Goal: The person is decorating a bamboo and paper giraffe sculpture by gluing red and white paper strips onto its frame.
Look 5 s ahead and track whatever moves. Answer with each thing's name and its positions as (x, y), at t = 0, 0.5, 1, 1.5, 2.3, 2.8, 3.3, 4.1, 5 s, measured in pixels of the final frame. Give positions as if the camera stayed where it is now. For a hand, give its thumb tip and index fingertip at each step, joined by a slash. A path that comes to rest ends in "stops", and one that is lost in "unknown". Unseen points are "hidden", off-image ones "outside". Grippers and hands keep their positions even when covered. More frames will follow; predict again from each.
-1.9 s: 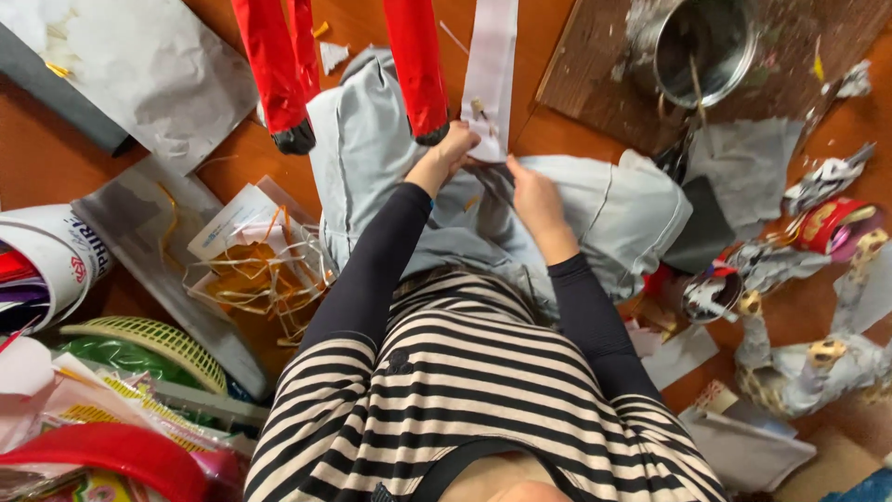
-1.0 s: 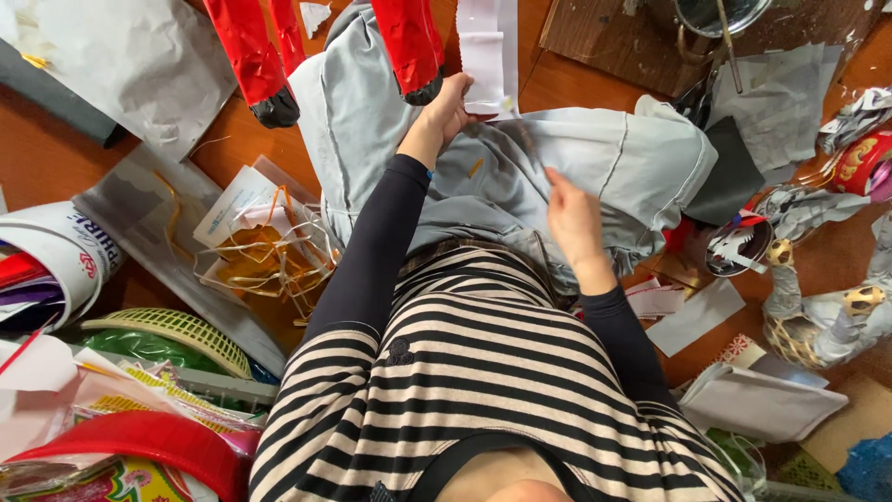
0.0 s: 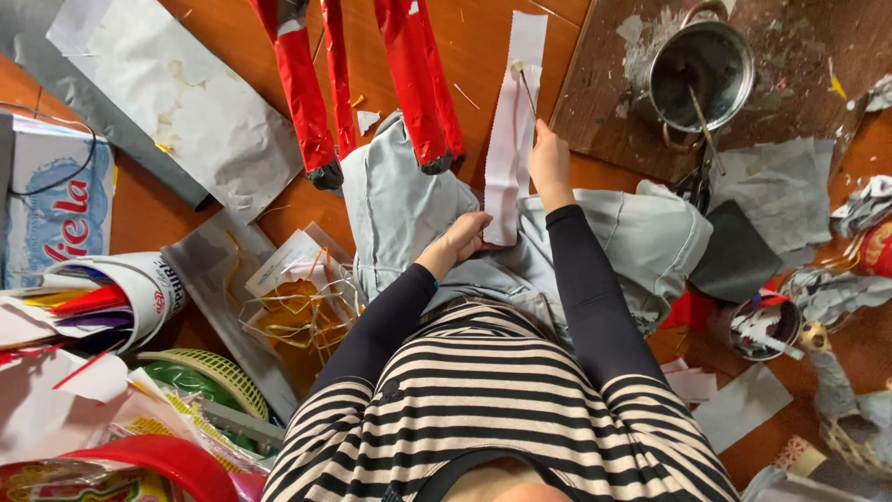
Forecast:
bamboo giraffe sculpture with red legs: (404, 49) (404, 49) (404, 49) (404, 49) (404, 49) (404, 49) (404, 49) (404, 49) outside
red and white paper strip: (507, 156) (508, 156) (505, 161) (503, 160) (577, 141) (375, 214) (372, 111) outside (337, 14)
wooden glue brush: (528, 95) (543, 105) (595, 73) (661, 102) (635, 163) stops
left hand: (492, 216)/(506, 218) (493, 215)/(506, 217) (487, 221)/(501, 222) (494, 212)/(500, 214) (561, 165)/(573, 118) (277, 204)/(285, 195) (331, 148)/(334, 143) (201, 51)/(198, 52) (287, 21)/outside
right hand: (540, 134)/(537, 117) (562, 148)/(557, 128) (584, 132)/(598, 104) (665, 119)/(660, 114) (572, 194)/(575, 170) (519, 251)/(520, 234) (402, 90)/(401, 92) outside outside/(387, 8)

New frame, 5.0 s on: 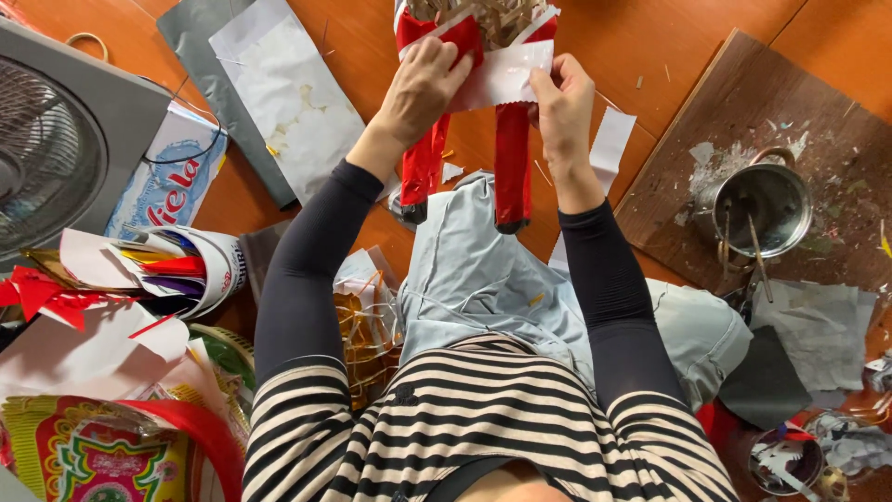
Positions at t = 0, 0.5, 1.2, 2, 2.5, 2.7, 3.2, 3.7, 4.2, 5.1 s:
bamboo giraffe sculpture with red legs: (481, 31) (486, 32) (541, 37) (502, 41) (504, 38) (503, 38) (502, 34) (498, 30) (491, 70) (491, 70)
red and white paper strip: (495, 77) (498, 77) (443, 30) (442, 34) (446, 40) (448, 48) (449, 59) (441, 57) (436, 68) (436, 68)
wooden glue brush: (726, 240) (726, 240) (726, 240) (726, 240) (726, 240) (726, 240) (726, 240) (726, 240) (726, 240) (754, 261)
left hand: (452, 74)/(464, 52) (447, 80)/(447, 77) (463, 52)/(441, 37) (415, 31)/(421, 34) (420, 18)/(428, 23) (419, 24)/(412, 14) (427, 20)/(434, 18) (381, 79)/(397, 54) (396, 202)/(437, 190) (562, 285)/(548, 261)
right hand: (534, 69)/(536, 80) (531, 63)/(532, 75) (458, 2)/(447, 17) (475, 60)/(470, 30) (480, 62)/(465, 49) (479, 67)/(464, 62) (476, 64)/(461, 60) (475, 48)/(458, 52) (507, 183)/(515, 155) (735, 294)/(751, 276)

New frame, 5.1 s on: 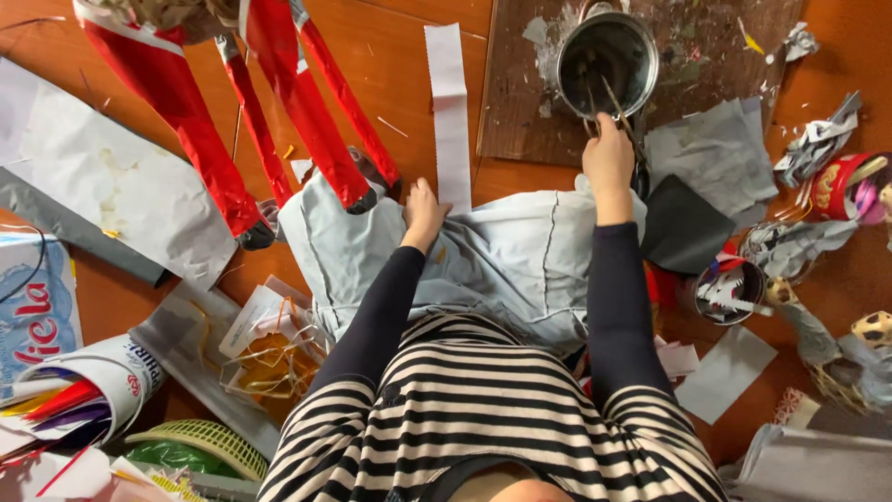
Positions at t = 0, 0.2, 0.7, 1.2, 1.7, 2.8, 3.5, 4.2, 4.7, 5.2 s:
red and white paper strip: (449, 119) (449, 119) (436, 125) (422, 115) (436, 117) (445, 146) (432, 133) (425, 132) (435, 135) (434, 124)
wooden glue brush: (592, 100) (572, 115) (552, 107) (542, 90) (452, 123) (437, 174) (439, 68) (435, 97) (444, 196) (457, 205)
left hand: (451, 207)/(427, 191) (451, 202)/(426, 185) (434, 203)/(436, 189) (427, 181)/(426, 176) (445, 180)/(446, 176) (451, 192)/(450, 203) (437, 197)/(445, 190) (431, 193)/(436, 192) (426, 144)/(437, 140) (417, 136)/(429, 121)
right hand: (595, 139)/(602, 114) (572, 156)/(575, 146) (546, 157)/(547, 148) (550, 127)/(538, 127) (497, 158)/(489, 137) (481, 204)/(470, 187) (469, 102)/(465, 82) (467, 129)/(461, 113) (489, 246)/(482, 227) (498, 249)/(493, 234)

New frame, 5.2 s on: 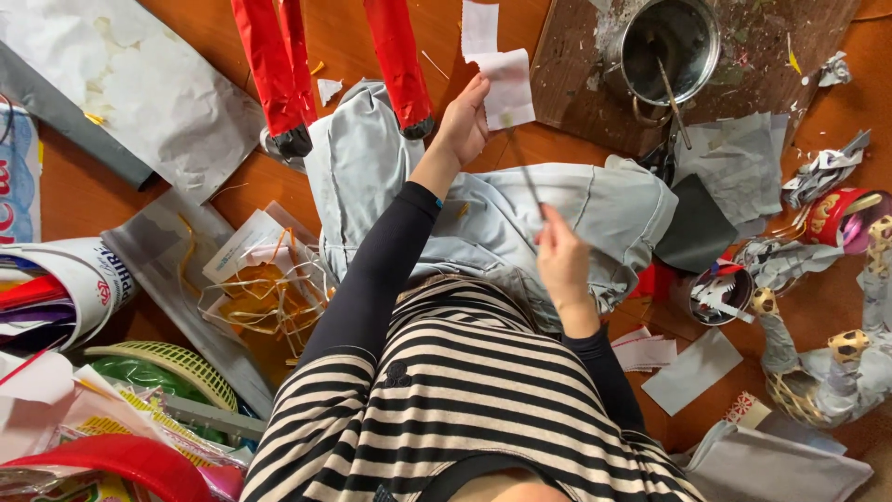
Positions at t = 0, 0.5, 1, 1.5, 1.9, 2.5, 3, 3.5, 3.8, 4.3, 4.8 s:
bamboo giraffe sculpture with red legs: (393, 42) (393, 42) (393, 42) outside outside outside outside outside outside outside outside
red and white paper strip: (499, 72) (504, 86) (540, 87) (574, 114) (532, 117) (471, 65) (466, 15) outside outside outside outside
wooden glue brush: (524, 167) (641, 103) (638, 116) stops
left hand: (483, 81)/(499, 67) (491, 93)/(505, 78) (495, 95)/(514, 108) (415, 66)/(371, 17) (411, 131)/(397, 69) (375, 75)/(433, 72) outside outside outside outside outside
right hand: (543, 224)/(541, 207) (626, 133)/(648, 108) (567, 117)/(566, 105) (594, 119)/(589, 106) (555, 117)/(554, 93) (477, 78)/(471, 77) (494, 23)/(473, 11) outside (381, 4)/outside (357, 10)/(390, 4) (428, 8)/outside

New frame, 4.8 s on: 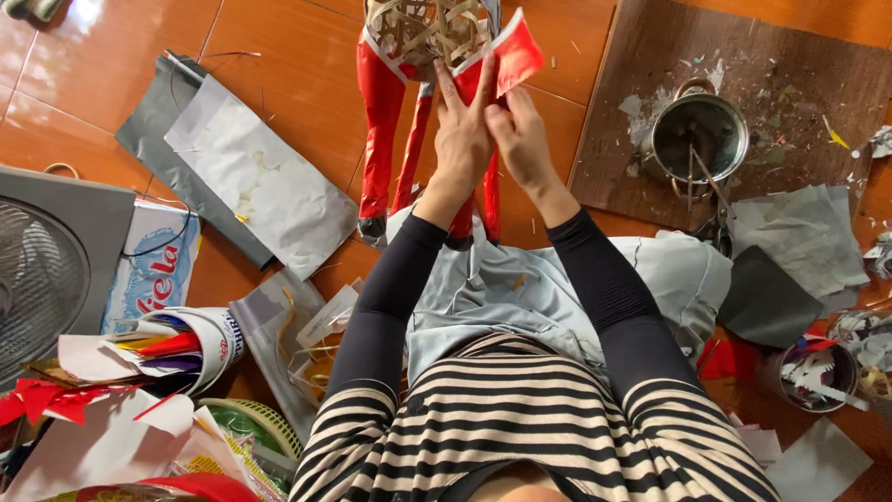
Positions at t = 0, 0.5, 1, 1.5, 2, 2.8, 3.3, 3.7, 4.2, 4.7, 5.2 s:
bamboo giraffe sculpture with red legs: (429, 56) (427, 55) (437, 52) (432, 46) (435, 51) (417, 51) (409, 50) (405, 53) (406, 60) (412, 57) (414, 45)
red and white paper strip: (505, 63) (503, 60) (506, 52) (517, 39) (508, 53) (480, 57) (432, 72) (337, 128) (306, 142) (327, 125) (329, 106)
left hand: (477, 110)/(486, 59) (490, 114)/(431, 51) (501, 119)/(440, 53) (501, 108)/(434, 49) (502, 116)/(438, 51) (487, 112)/(420, 54) (484, 113)/(414, 56) (489, 121)/(413, 68) (490, 171)/(441, 133) (492, 185)/(454, 147) (493, 194)/(474, 165)
right hand: (492, 107)/(486, 83) (522, 57)/(517, 61) (503, 51)/(494, 43) (526, 50)/(512, 63) (500, 49)/(487, 46) (480, 34)/(475, 31) (483, 15)/(474, 29) (418, 60)/outside (424, 67)/outside (436, 53)/outside (437, 37)/outside

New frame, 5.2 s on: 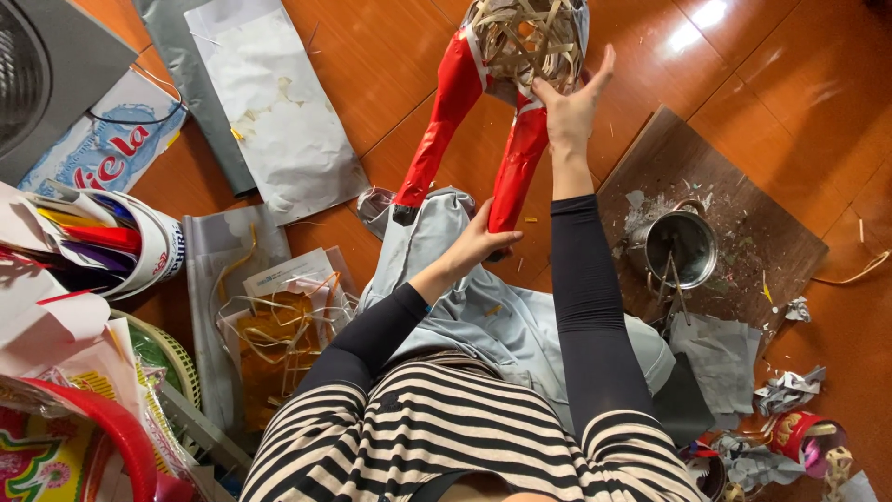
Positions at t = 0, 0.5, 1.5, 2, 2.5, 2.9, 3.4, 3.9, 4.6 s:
bamboo giraffe sculpture with red legs: (519, 72) (518, 62) (535, 84) (535, 84) (535, 84) (535, 84) (535, 84) (523, 93) (507, 73)
red and white paper strip: (531, 112) (563, 143) stops
left hand: (519, 233)/(509, 199) (489, 215)/(507, 208) (479, 209)/(493, 203) (482, 209)/(496, 204) (484, 210)/(498, 208) (483, 205)/(495, 202) (433, 188)/(459, 175) (428, 189)/(428, 165) (432, 176)/(430, 159)
right hand: (536, 76)/(614, 43) (599, 142)/(587, 136) (711, 344)/(683, 308) (708, 340)/(683, 307) (709, 336)/(684, 305) (705, 334)/(681, 302) (682, 319)/(670, 292) (495, 262)/(511, 219) (479, 236)/(501, 192)

